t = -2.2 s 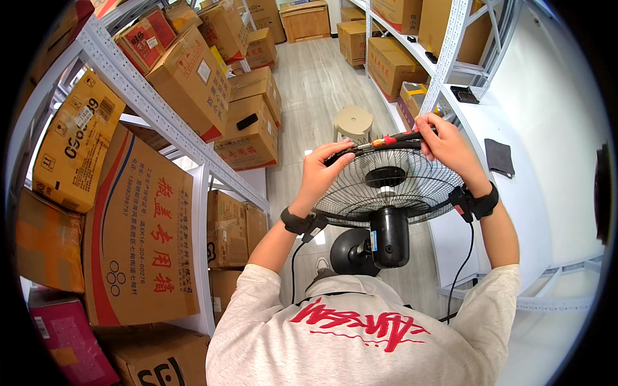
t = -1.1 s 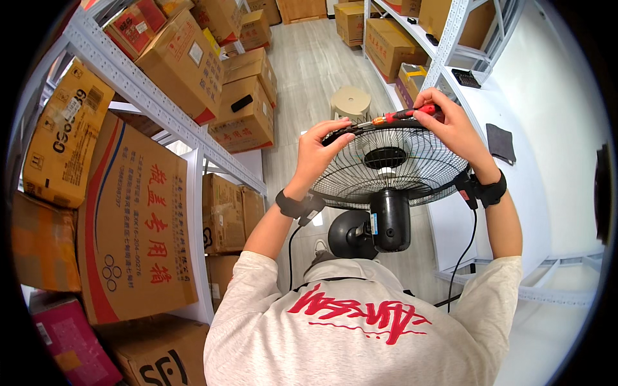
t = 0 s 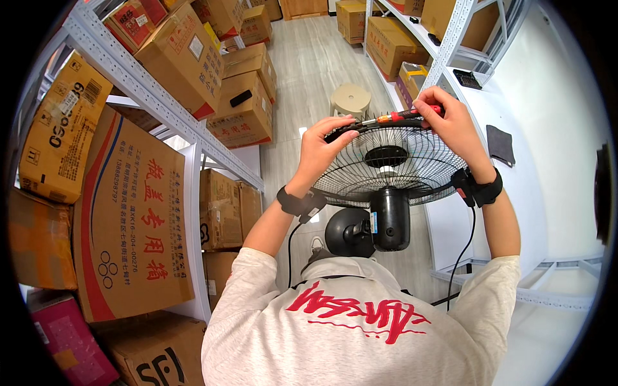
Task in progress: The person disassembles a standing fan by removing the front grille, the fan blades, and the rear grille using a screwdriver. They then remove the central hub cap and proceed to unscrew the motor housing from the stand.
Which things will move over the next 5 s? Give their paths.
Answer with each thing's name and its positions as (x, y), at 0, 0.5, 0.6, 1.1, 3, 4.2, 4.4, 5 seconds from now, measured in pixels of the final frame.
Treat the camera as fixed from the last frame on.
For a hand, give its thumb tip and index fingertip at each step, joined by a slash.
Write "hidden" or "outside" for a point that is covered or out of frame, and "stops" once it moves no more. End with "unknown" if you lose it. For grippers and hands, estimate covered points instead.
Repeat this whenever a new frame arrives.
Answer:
right hand: (416, 112)/(420, 108) (416, 112)/(418, 102) stops

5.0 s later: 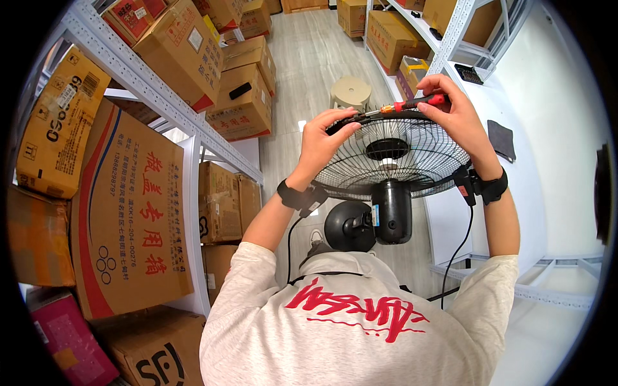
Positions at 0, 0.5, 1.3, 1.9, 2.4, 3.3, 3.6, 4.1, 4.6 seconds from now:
red and black screwdriver: (405, 105) (402, 107) (402, 109) (407, 104) (491, 132) (487, 155) (500, 181) (503, 164) (428, 125)
black standing fan: (388, 164) (388, 164) (387, 163) (388, 164) (386, 168) (377, 171) (381, 167) (384, 161) (389, 168)
left hand: (355, 127)/(354, 113) (354, 127)/(352, 114) (352, 127)/(350, 114) (354, 127)/(352, 114) (349, 129)/(347, 114) (306, 138)/(310, 121) (323, 125)/(321, 105) (339, 122)/(337, 106) (331, 147)/(355, 120)
right hand: (420, 100)/(420, 90) (417, 103)/(416, 94) (416, 106)/(415, 96) (424, 102)/(426, 84) (480, 119)/(477, 118) (481, 140)/(473, 144) (499, 168)/(497, 172) (499, 173)/(503, 165) (416, 153)/(414, 134)

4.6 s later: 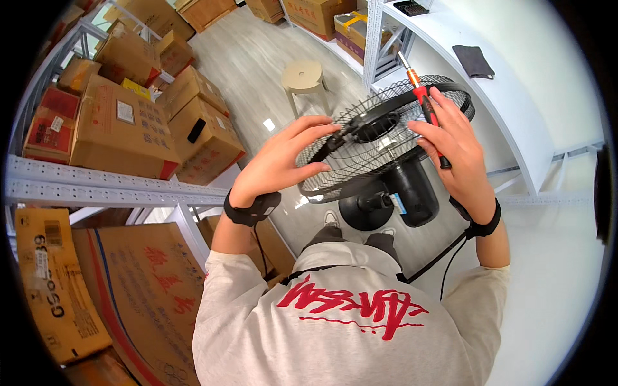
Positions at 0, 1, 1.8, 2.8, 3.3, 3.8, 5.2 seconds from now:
red and black screwdriver: (425, 104) (397, 86) (412, 80) (371, 47) outside (430, 5) (422, 17)
black standing fan: (386, 150) (395, 155) (398, 181) (397, 165) stops
left hand: (325, 169)/(338, 128) (322, 144)/(339, 121) (327, 131)/(335, 120) (380, 65)/(399, 59) (410, 34)/(429, 19) (428, 22)/(436, 25) (427, 26)/(433, 28)
right hand: (422, 140)/(416, 122) (394, 150)/(401, 135) (397, 143)/(404, 125) (323, 63)/(344, 54) (388, 25)/(401, 18) (419, 23)/(423, 22) (475, 83)/(473, 94)

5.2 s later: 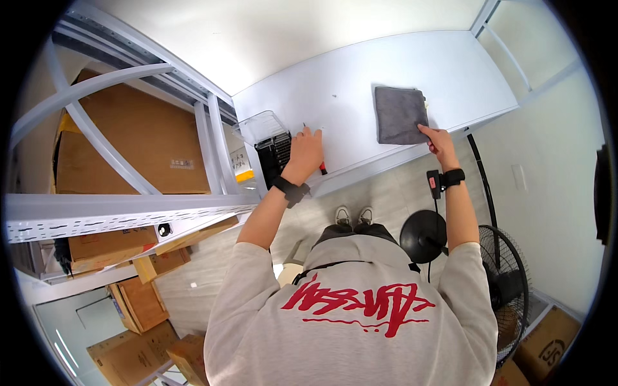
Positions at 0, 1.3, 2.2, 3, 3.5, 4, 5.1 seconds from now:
red and black screwdriver: (320, 162) (308, 149) (319, 169) stops
black standing fan: (497, 288) (497, 288) (497, 288) (480, 296) (478, 292) stops
dark grey cloth: (401, 116) (275, 95) (282, 100) stops
left hand: (316, 145)/(318, 134) (316, 172)/(322, 162) (420, 216)/(435, 209) (499, 212)/(492, 195) (496, 204)/(489, 199) (489, 201)/(485, 197) (489, 195)/(485, 192)
right hand: (421, 126)/(425, 133) (307, 97)/(305, 98) (453, 241)/(459, 231) (473, 354)/(476, 344) (468, 351)/(470, 342) (463, 350)/(466, 342) (456, 349)/(457, 344)

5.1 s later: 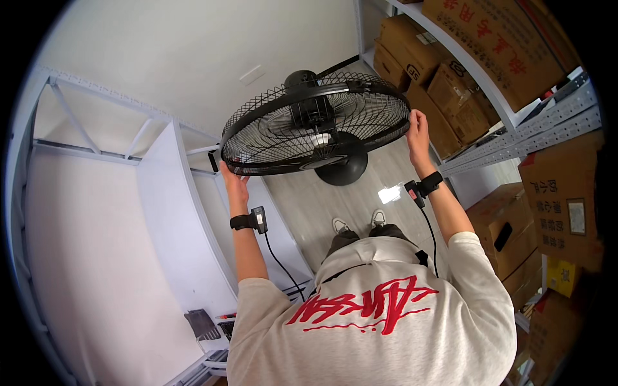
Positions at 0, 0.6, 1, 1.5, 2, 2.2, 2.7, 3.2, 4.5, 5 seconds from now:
left hand: (221, 162)/(229, 156) (219, 166)/(226, 160) (222, 169)/(229, 163) (220, 166)/(227, 160) (226, 170)/(230, 164) (228, 174)/(234, 171) (227, 168)/(226, 161) (223, 169)/(225, 162) (233, 179)/(238, 171) (229, 175)/(230, 166)
right hand: (412, 112)/(409, 110) (410, 109)/(407, 108) (411, 108)/(409, 107) (392, 93)/(395, 75) (348, 84)/(351, 70) (349, 90)/(353, 74) (380, 80)/(381, 60) (399, 81)/(399, 77) (407, 94)/(399, 87) (410, 100)/(403, 92)

